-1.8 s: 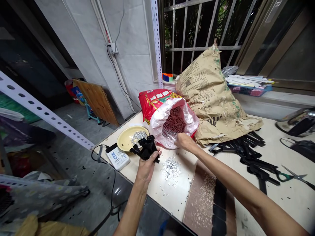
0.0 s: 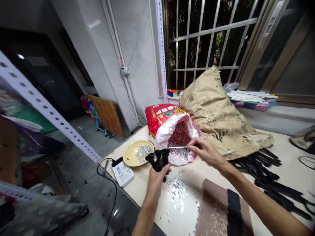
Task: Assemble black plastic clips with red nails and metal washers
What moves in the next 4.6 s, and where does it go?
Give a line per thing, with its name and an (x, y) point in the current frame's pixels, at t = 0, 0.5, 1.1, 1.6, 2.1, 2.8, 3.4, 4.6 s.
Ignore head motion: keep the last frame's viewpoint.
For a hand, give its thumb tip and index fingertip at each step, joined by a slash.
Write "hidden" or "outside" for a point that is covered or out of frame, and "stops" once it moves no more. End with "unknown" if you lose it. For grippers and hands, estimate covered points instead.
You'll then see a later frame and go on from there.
bunch of black plastic clips: (159, 161) (160, 159) (160, 163) (119, 147) (160, 161) (174, 164) (177, 161) (185, 154)
left hand: (170, 162)/(168, 161) (174, 166)/(170, 164) (173, 170)/(170, 166) (137, 149)/(134, 147) (171, 167)/(169, 164) (177, 171)/(175, 165) (187, 168)/(186, 169) (179, 150)/(183, 147)
right hand: (188, 145)/(188, 148) (178, 155)/(177, 154) (166, 154)/(164, 149) (176, 150)/(178, 149) (185, 147)/(184, 148) (182, 151)/(179, 152) (189, 167)/(184, 156) (182, 155)/(179, 152)

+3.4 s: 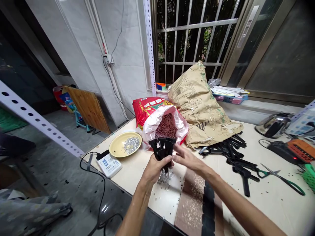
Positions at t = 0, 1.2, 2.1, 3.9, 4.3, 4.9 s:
bunch of black plastic clips: (163, 149) (170, 143) (182, 145) (264, 196) hidden hidden
left hand: (171, 154)/(171, 156) (165, 140)/(169, 138) (190, 159)/(185, 148) (249, 184)/(274, 177) (215, 192)/(228, 182) (183, 153)/(183, 156)
right hand: (173, 152)/(169, 144) (167, 144)/(165, 142) (181, 145)/(176, 150) unknown

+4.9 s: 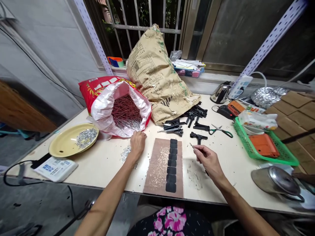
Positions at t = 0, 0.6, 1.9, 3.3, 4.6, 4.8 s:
black plastic clip with nail: (203, 159) hidden (204, 163) (207, 169) (212, 161) (212, 156)
left hand: (148, 136)/(149, 138) (166, 141)/(166, 143) (166, 145)/(166, 148) (168, 147)/(167, 148) (165, 145)/(168, 147) (163, 150)/(164, 144)
right hand: (195, 149)/(193, 148) (175, 145)/(172, 143) (173, 150)/(171, 150) (172, 151)/(171, 150) (177, 151)/(174, 149) (181, 146)/(179, 146)

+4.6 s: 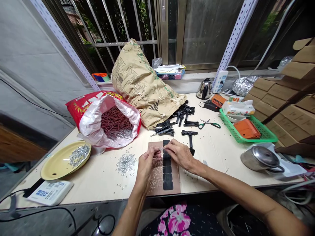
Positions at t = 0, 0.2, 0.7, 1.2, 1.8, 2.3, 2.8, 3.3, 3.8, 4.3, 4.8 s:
black plastic clip with nail: (189, 151) (193, 148) (192, 149) (193, 151) (220, 150) (235, 153) stops
bunch of black plastic clips: (190, 135) (190, 135) (190, 135) (190, 135) (190, 135) (185, 132) (153, 147) (156, 144) (165, 146) (153, 147) (138, 148)
black plastic clip: (191, 123) (191, 123) (191, 123) (191, 123) (191, 123) (191, 123) (191, 123) (189, 121) (176, 135) hidden hidden
left hand: (154, 147)/(158, 148) (154, 152)/(155, 147) (158, 163)/(157, 153) (158, 163)/(157, 152) (158, 162)/(156, 152) (166, 157)/(166, 149) (163, 142)/(163, 142) (164, 140)/(162, 139) (167, 140)/(170, 138) (158, 143)/(157, 138) (144, 145)/(144, 141)
right hand: (167, 150)/(164, 150) (171, 146)/(169, 146) (171, 144)/(172, 147) (172, 155)/(172, 155) (195, 156)/(195, 157) (188, 141)/(188, 138) (185, 131)/(182, 129) (186, 122)/(186, 122) (177, 136)/(174, 135) (192, 121)/(188, 119) (146, 150)/(141, 148)

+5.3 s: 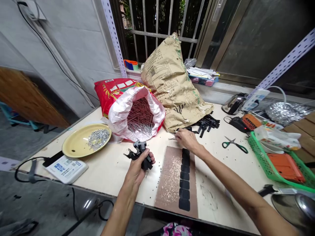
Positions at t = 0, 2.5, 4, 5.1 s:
bunch of black plastic clips: (140, 155) (219, 132) (215, 137) (215, 137)
left hand: (151, 151)/(149, 152) (197, 149)/(198, 144) (155, 138)/(154, 139) (168, 147)/(167, 147)
right hand: (175, 139)/(175, 140) (213, 131)/(218, 127) (174, 136)/(167, 132) (174, 150)/(173, 150)

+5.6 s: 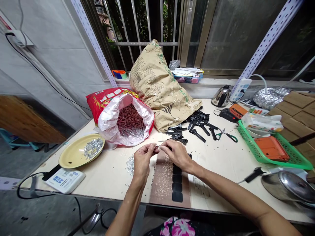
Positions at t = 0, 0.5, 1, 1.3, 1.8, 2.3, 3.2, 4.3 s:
black plastic clip with nail: (188, 155) (190, 155) (189, 153) (190, 153) (192, 152) (195, 158) (202, 158) (207, 161)
left hand: (156, 145)/(156, 145) (158, 144)/(159, 145) (159, 145)/(159, 146) (159, 146)/(160, 147) (161, 146)/(162, 149) (166, 147)/(165, 149) (169, 148)/(170, 151) (174, 148)/(174, 157)
right hand: (162, 147)/(162, 149) (164, 146)/(163, 147) (164, 147)/(164, 147) (165, 149)/(165, 149) (166, 148)/(168, 151) (170, 150)/(170, 151) (176, 152)/(177, 153) (182, 155)/(181, 157)

